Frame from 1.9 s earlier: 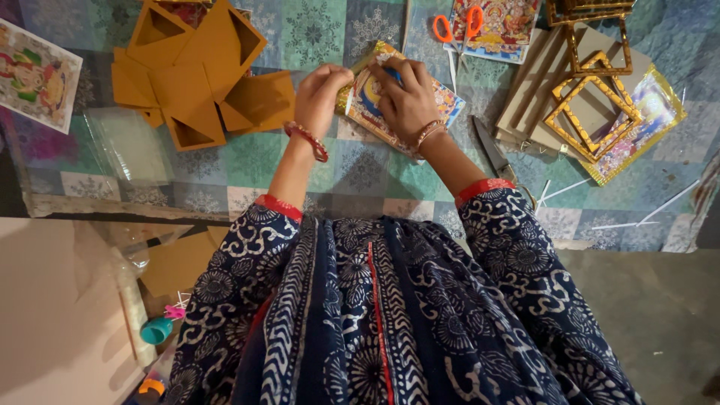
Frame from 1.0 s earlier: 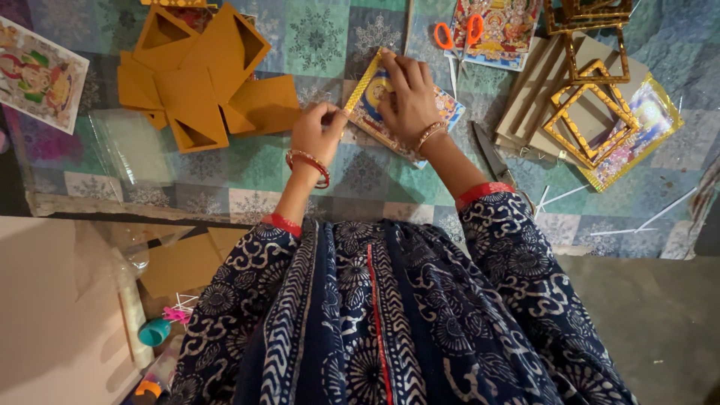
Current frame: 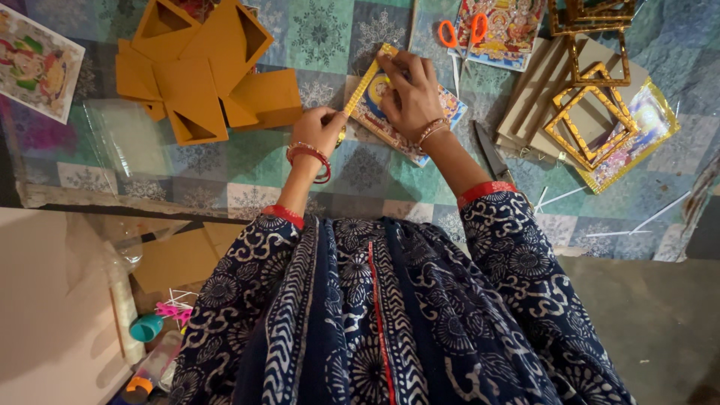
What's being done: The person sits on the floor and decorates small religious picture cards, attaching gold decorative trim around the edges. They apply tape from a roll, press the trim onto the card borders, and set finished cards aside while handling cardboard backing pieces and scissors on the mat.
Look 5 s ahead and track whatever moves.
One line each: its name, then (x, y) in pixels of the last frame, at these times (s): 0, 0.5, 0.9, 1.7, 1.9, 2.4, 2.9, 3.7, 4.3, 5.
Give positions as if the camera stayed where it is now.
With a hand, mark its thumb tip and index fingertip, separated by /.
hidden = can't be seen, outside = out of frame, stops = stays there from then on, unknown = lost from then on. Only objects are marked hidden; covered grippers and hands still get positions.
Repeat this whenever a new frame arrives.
deity picture card with cardboard backing: (405, 106) (405, 106) (406, 106) (404, 103) (404, 104) (405, 103) (405, 102) (405, 98) (403, 123) (395, 112)
roll of gold tape: (338, 135) (338, 135) (340, 135) (332, 127) (335, 129) (340, 133) (342, 135) (345, 129) (352, 101) (365, 87)
left hand: (344, 113)/(338, 119) (345, 112)/(339, 117) (346, 112)/(338, 118) (340, 105)/(338, 110) (342, 107)/(339, 112) (345, 112)/(338, 116) (345, 113)/(337, 117) (349, 110)/(340, 113) (358, 75)/(363, 83) (372, 61)/(375, 68)
right hand: (390, 93)/(381, 54) (390, 93)/(380, 55) (390, 94)/(376, 62) (386, 97)/(372, 63) (387, 98)/(375, 60) (392, 98)/(368, 69) (386, 102)/(359, 83) (373, 134)/(387, 58) (389, 118)/(386, 71) (386, 92)/(383, 55)

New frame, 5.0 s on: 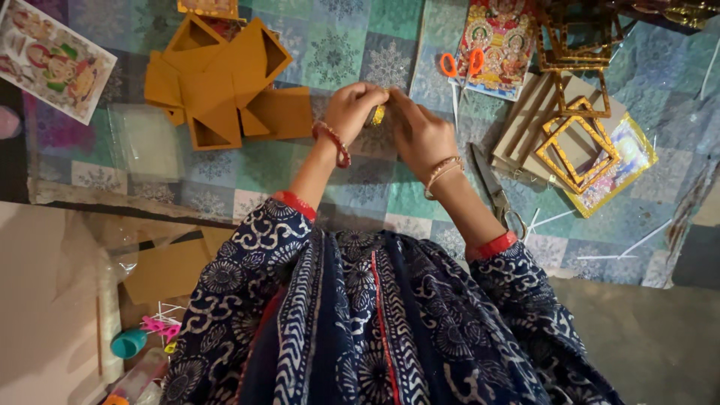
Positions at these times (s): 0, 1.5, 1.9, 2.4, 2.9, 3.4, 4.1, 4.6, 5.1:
deity picture card with cardboard backing: (403, 137) (390, 162) (391, 160) (389, 154) (390, 151) (390, 153) stops
roll of gold tape: (375, 115) (386, 109) (379, 114) (349, 126) (345, 123) (348, 123) (355, 121) (359, 123) (355, 134)
large metal scissors: (496, 195) (496, 195) (496, 195) (496, 195) (496, 195) (495, 204) (416, 173) (417, 170) (479, 199)
left hand: (382, 92)/(385, 98) (398, 115)/(381, 111) (388, 125)/(376, 117) (372, 119)/(358, 121) (366, 120)/(358, 114) (361, 120)/(356, 116) (368, 121)/(369, 117) (371, 116)/(372, 118) (355, 143)/(355, 138)
right hand: (395, 119)/(394, 87) (404, 124)/(402, 108) (400, 131)/(393, 102) (401, 127)/(390, 102) (446, 158)/(449, 137) (496, 237)/(503, 222) (428, 193)/(424, 209) (412, 186)/(425, 197) (470, 229)/(479, 226)

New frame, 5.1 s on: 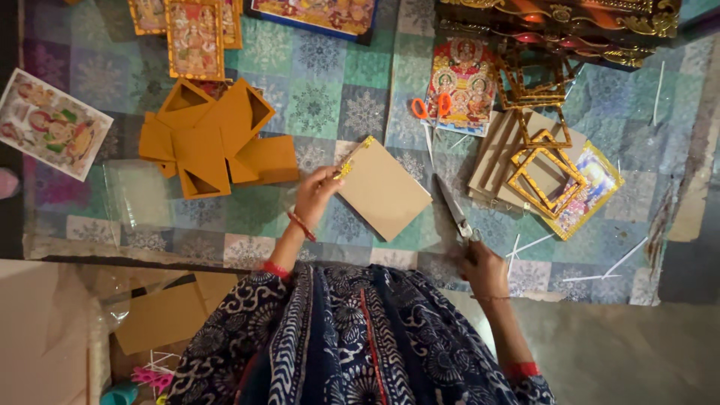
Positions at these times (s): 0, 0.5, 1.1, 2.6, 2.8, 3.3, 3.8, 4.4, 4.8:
roll of gold tape: (341, 172) (352, 203) (336, 189) (340, 157) (321, 143) (331, 124) (335, 120) stops
left hand: (341, 180)/(341, 175) (349, 208)/(352, 206) (336, 191)/(339, 182) (339, 155)/(341, 156) (343, 157)/(326, 141) (354, 156)/(331, 127) stops
right hand: (457, 256)/(466, 253) (378, 161)/(388, 127) (412, 181)/(431, 156) (418, 201)/(438, 177) (394, 206)/(417, 167) (375, 233)/(380, 161) (379, 227)/(382, 176) (377, 231)/(370, 173) (376, 234)/(369, 174)

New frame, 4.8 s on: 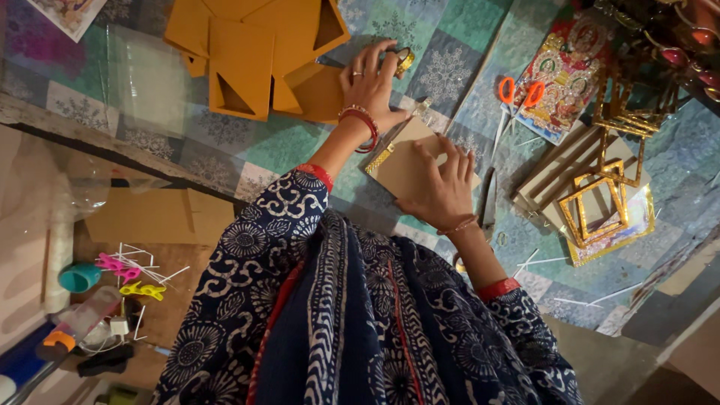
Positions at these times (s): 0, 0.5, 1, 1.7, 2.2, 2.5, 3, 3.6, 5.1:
deity picture card with cardboard backing: (423, 169) (418, 169) (413, 167) (412, 161) (403, 160) (400, 164) (400, 159) (439, 157) (445, 164)
roll of gold tape: (403, 61) (403, 62) (385, 65) (373, 110) (365, 83) (359, 99) (350, 95) (374, 90) (388, 109)
left hand: (407, 114)/(398, 66) (406, 112)/(398, 59) (406, 102)/(384, 52) (383, 140)/(371, 110) (387, 114)/(368, 87) (382, 142)/(361, 102) (381, 130)/(358, 103) (397, 132)/(379, 106) (399, 137)/(389, 114)
right hand: (400, 204)/(419, 142) (395, 203)/(416, 143) (389, 205)/(412, 143) (387, 194)/(409, 136) (379, 196)/(402, 137) (404, 182)/(447, 144) (423, 176)/(442, 164) (459, 182)/(474, 178) (464, 180)/(470, 171)

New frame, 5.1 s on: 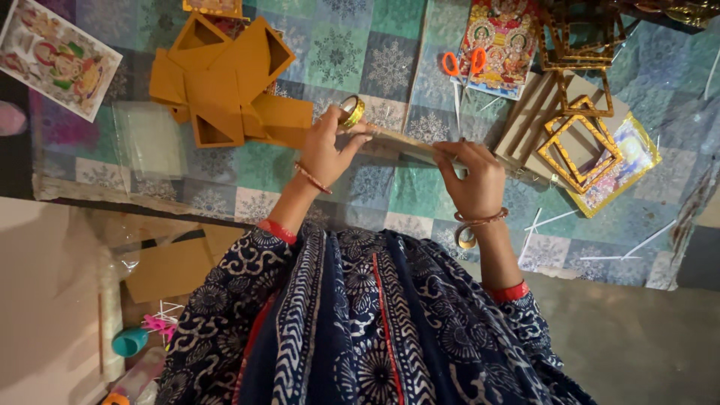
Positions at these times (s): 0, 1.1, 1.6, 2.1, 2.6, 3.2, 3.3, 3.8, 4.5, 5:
deity picture card with cardboard backing: (414, 145) (417, 143) (418, 143) (419, 144) (414, 147) (413, 131) (409, 134) (403, 143) stops
roll of gold tape: (350, 111) (331, 109) (335, 100) (335, 92) (339, 103) (303, 88) (311, 91) (316, 115) (353, 123) (400, 137)
left hand: (368, 134)/(351, 115) (368, 133)/(343, 120) (371, 132)/(340, 113) (372, 131)/(342, 106) (372, 141)/(343, 110) (347, 112)/(312, 86) (353, 113)/(320, 98) (350, 127)/(330, 117) (379, 149)/(360, 127) (401, 158)/(397, 148)
right hand: (437, 156)/(439, 145) (439, 153)/(440, 142) (439, 153)/(441, 141) (439, 155)/(440, 143) (439, 154)/(439, 145) (452, 139)/(454, 126) (449, 140)/(450, 129) (421, 171)/(415, 169) (449, 178)/(456, 162) (447, 179)/(454, 165)

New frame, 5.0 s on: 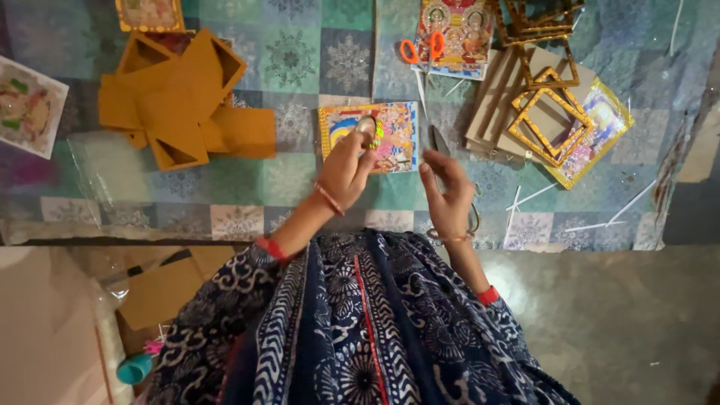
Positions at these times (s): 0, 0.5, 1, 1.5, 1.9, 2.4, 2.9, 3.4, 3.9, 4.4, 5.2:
roll of gold tape: (369, 132) (399, 179) (405, 197) (405, 206) (414, 173) (437, 202) (426, 180) (419, 166) (420, 173) (426, 172) (439, 167)
left hand: (373, 152)/(367, 143) (395, 203)/(401, 183) (388, 205)/(401, 200) (387, 212)/(399, 210) (402, 193)/(410, 179) (423, 184)/(425, 135) (431, 189)/(436, 170) (429, 172)/(429, 160) (420, 160)/(421, 156) (423, 152)/(420, 149) (428, 116)/(426, 113)
right hand: (422, 167)/(427, 152) (418, 191)/(417, 164) (432, 200)/(424, 181) (434, 198)/(434, 194) (445, 179)/(444, 176) (449, 189)/(447, 190) (451, 172)/(451, 167) (440, 164)/(442, 161) (410, 186)/(435, 166) (423, 177)/(434, 166) (438, 170)/(432, 170)

